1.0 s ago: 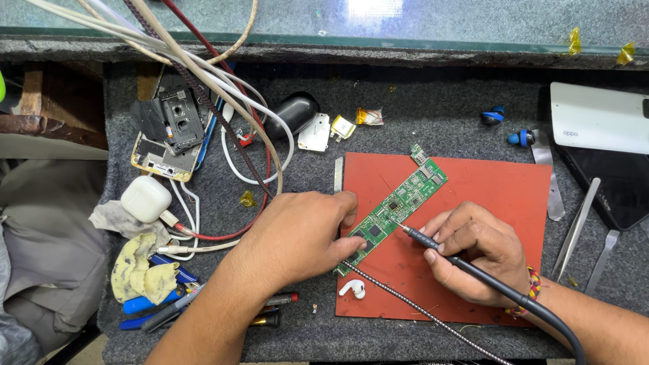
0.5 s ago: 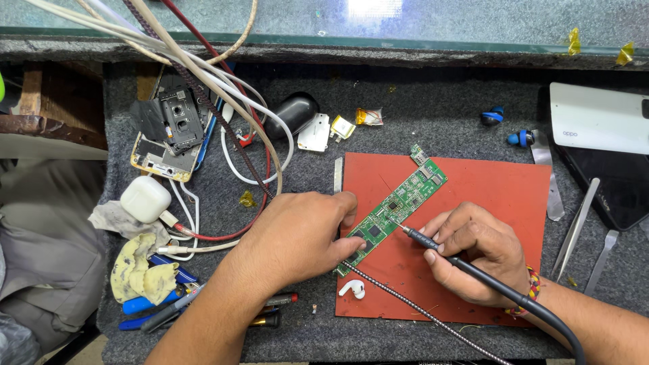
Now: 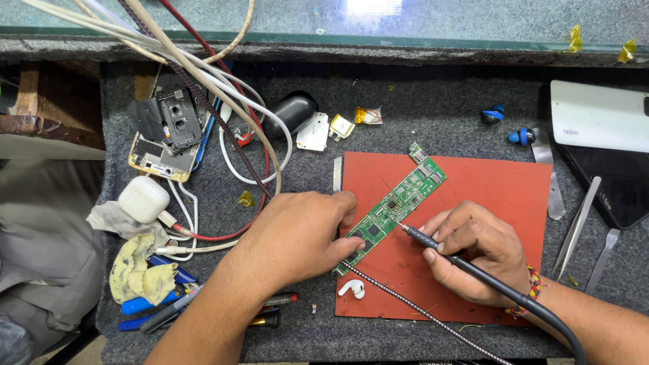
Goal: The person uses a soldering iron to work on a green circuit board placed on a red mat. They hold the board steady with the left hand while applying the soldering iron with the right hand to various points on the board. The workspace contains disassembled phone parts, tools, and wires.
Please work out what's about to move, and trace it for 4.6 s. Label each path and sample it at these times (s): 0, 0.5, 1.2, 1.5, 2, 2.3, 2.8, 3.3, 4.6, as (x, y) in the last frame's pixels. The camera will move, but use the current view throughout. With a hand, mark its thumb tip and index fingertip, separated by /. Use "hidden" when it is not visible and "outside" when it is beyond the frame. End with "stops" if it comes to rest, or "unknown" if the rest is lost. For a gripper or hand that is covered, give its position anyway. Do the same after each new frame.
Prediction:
black corded soldering iron: (458, 262) (459, 262) (460, 262) (460, 262) (463, 262) (468, 250) stops
right hand: (430, 252)/(449, 254) (431, 253)/(450, 254) (431, 253)/(450, 254) (431, 253)/(450, 255) (435, 253)/(453, 253) (440, 243)/(457, 243) (442, 241)/(460, 247) stops

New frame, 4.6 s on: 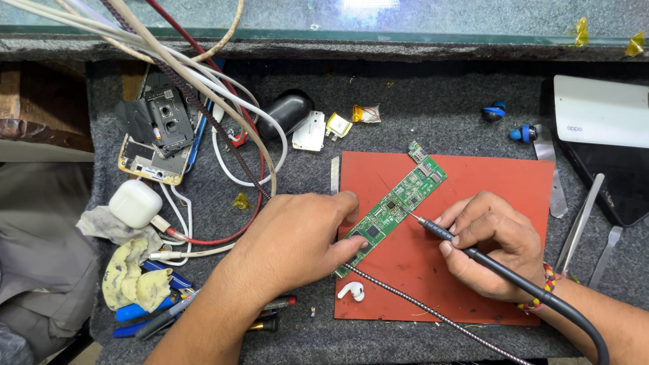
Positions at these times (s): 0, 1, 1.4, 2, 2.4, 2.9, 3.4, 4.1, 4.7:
right hand: (446, 245)/(466, 249) (445, 243)/(466, 249) (446, 245)/(466, 249) (441, 238)/(458, 236) stops

